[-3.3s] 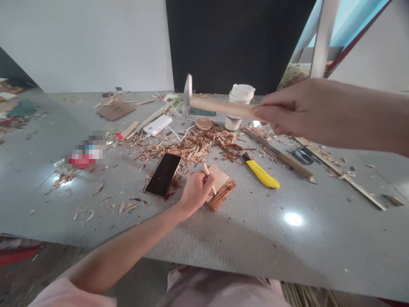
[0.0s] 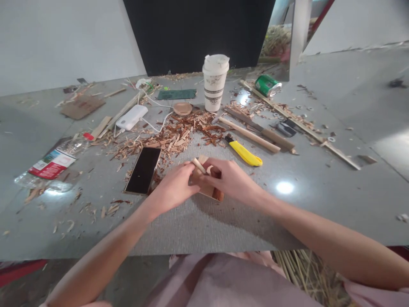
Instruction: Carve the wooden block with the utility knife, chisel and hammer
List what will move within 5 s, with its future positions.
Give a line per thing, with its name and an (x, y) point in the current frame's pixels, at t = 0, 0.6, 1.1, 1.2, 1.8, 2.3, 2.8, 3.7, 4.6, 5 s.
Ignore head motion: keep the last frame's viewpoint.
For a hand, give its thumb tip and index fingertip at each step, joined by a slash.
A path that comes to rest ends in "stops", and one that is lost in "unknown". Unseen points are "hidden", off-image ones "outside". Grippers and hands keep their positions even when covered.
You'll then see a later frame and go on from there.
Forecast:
small wooden-handled chisel: (202, 169) (220, 171) (212, 157) (211, 157) (207, 160) (206, 162) (206, 162) (203, 162) (215, 156) (215, 156)
wooden block with bark edge: (208, 182) (200, 157) (194, 147) (195, 149) (189, 155) (190, 156) (191, 157) (193, 158) (197, 162) (198, 161)
left hand: (196, 184)/(201, 177) (191, 160)/(205, 160) (203, 165)/(204, 158) (205, 168)/(205, 158) (204, 172)/(199, 157) (205, 173)/(205, 163) (205, 175)/(205, 163) (208, 175)/(207, 164) (182, 152)/(188, 160) (160, 146)/(189, 146)
right hand: (201, 176)/(206, 177) (219, 168)/(209, 169) (214, 160)/(209, 164) (213, 159)/(209, 166) (210, 164)/(207, 166) (208, 165)/(206, 168) (207, 165)/(206, 170) (204, 167)/(206, 175) (218, 157)/(222, 166) (219, 157)/(221, 166)

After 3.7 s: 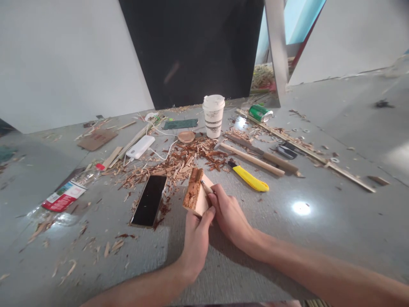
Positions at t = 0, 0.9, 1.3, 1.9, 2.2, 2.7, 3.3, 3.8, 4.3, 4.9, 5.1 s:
small wooden-handled chisel: (208, 190) (220, 184) (220, 184) (219, 184) (219, 184) (219, 184) (218, 184) (219, 187) (218, 187) (221, 184) (221, 184)
wooden block with bark edge: (199, 193) (202, 196) (202, 195) (202, 195) (202, 195) (202, 194) (203, 193) (204, 195) (204, 195) (207, 198) (207, 198)
left hand: (214, 205)/(212, 192) (187, 182)/(193, 188) (167, 177)/(194, 174) (166, 177)/(195, 175) (166, 178)/(194, 174) (171, 178)/(195, 175) (206, 194)/(201, 182) (207, 198)/(203, 188) (210, 200)/(203, 191) (207, 197)/(204, 189) (205, 196)/(202, 186)
right hand: (209, 195)/(212, 204) (223, 185)/(228, 194) (223, 185)/(226, 193) (223, 185)/(227, 194) (222, 185)/(226, 193) (222, 185)/(225, 194) (222, 186)/(221, 194) (223, 186)/(224, 195) (219, 185)/(224, 200) (223, 185)/(229, 195) (223, 183)/(231, 196)

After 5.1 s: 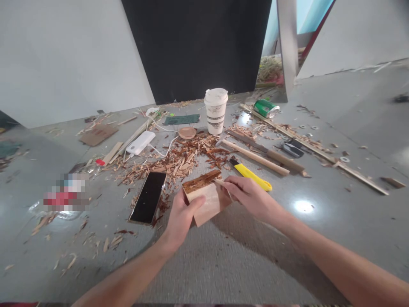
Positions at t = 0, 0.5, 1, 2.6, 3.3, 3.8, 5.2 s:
small wooden-handled chisel: (222, 182) (233, 176) (221, 195) (232, 177) (238, 167) (248, 160) (235, 189)
wooden block with bark edge: (206, 197) (206, 201) (210, 211) (207, 196) (206, 203) (197, 191) (200, 193)
left hand: (205, 195)/(202, 184) (200, 195)/(200, 187) (208, 205)/(209, 197) (201, 203)/(202, 185) (192, 207)/(202, 196) (190, 192)/(188, 186) (192, 190)/(191, 182)
right hand: (224, 182)/(231, 195) (230, 184)/(238, 182) (227, 197)/(218, 196) (223, 187)/(227, 192) (238, 175)/(239, 178) (235, 169)/(239, 168) (225, 194)/(229, 196)

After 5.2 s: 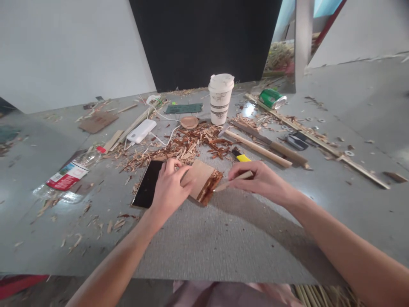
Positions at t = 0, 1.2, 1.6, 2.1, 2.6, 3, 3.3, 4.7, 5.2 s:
wooden-handled hammer: (255, 147) (255, 147) (255, 147) (255, 147) (253, 142) (231, 121) (204, 132) (179, 155) (173, 147)
small wooden-handled chisel: (238, 178) (186, 181) (186, 181) (185, 181) (186, 181) (187, 184) (186, 185) (187, 189) (189, 190)
wooden block with bark edge: (201, 182) (200, 181) (200, 181) (199, 182) (193, 193) stops
left hand: (193, 179)/(193, 170) (195, 186)/(195, 190) (196, 188)/(195, 192) (197, 188)/(195, 198) (196, 187)/(195, 193) (194, 190)/(192, 192) (194, 190)/(191, 185) (196, 193)/(196, 194) (199, 195)/(198, 195)
right hand: (227, 182)/(231, 185) (212, 197)/(206, 192) (213, 197)/(206, 192) (214, 192)/(208, 190) (262, 147)/(261, 150) (248, 122)/(261, 127) (226, 129)/(248, 133) (190, 142)/(220, 133) (200, 142)/(232, 139)

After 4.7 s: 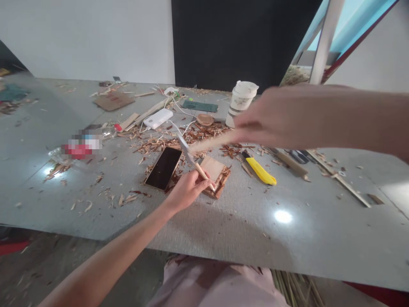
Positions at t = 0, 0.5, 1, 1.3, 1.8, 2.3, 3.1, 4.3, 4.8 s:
wooden-handled hammer: (215, 141) (214, 133) (210, 111) (221, 127) (226, 129) (229, 134) (259, 149) stops
small wooden-handled chisel: (204, 176) (208, 177) (210, 178) (209, 178) (211, 180) (215, 184) (219, 180) (242, 175) (242, 175)
wooden block with bark edge: (213, 176) (213, 176) (213, 176) (213, 176) (213, 176) (213, 176) (224, 177) (238, 165) (244, 167)
left hand: (212, 181)/(211, 182) (215, 183)/(213, 183) (217, 182)/(213, 182) (215, 183)/(213, 183) (217, 184)/(214, 184) (218, 187)/(216, 187) (221, 184)/(216, 183) (221, 155)/(221, 155) (226, 169)/(227, 159)
right hand: (228, 131)/(256, 128) (241, 131)/(266, 135) (239, 120)/(256, 130) (242, 126)/(266, 134) (245, 131)/(268, 136) (252, 132)/(277, 134) (230, 194)/(229, 183) (247, 177)/(241, 177) (259, 163)/(253, 167)

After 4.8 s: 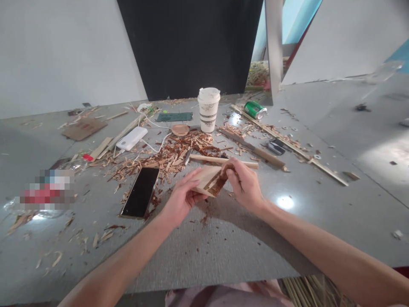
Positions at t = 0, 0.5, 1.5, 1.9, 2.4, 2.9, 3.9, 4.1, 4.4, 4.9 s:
wooden block with bark edge: (210, 181) (209, 181) (188, 170) (186, 171) (187, 174) (189, 177) (194, 180) (194, 180) (192, 175) (192, 175)
yellow utility knife: (238, 174) (238, 174) (240, 168) (251, 162) (230, 178) (226, 182) (230, 181) (231, 180) (229, 175) (240, 171)
small brown bark piece: (226, 169) (242, 158) (214, 175) stops
left hand: (200, 182)/(202, 169) (199, 184)/(200, 165) (190, 178)/(183, 167) (189, 177)/(181, 168) (188, 174)/(182, 167) (191, 176)/(184, 167) (197, 180)/(192, 168) (197, 180)/(190, 167) (196, 180)/(188, 170) (193, 173)/(187, 166)
right hand: (229, 170)/(225, 175) (248, 147)/(243, 154) (235, 170)/(237, 166) (243, 164)/(244, 164) (227, 183)/(229, 183) (224, 188)/(224, 183) (226, 188)/(228, 182) (226, 186)/(230, 181) (226, 174)/(231, 175) (232, 172)/(239, 178)

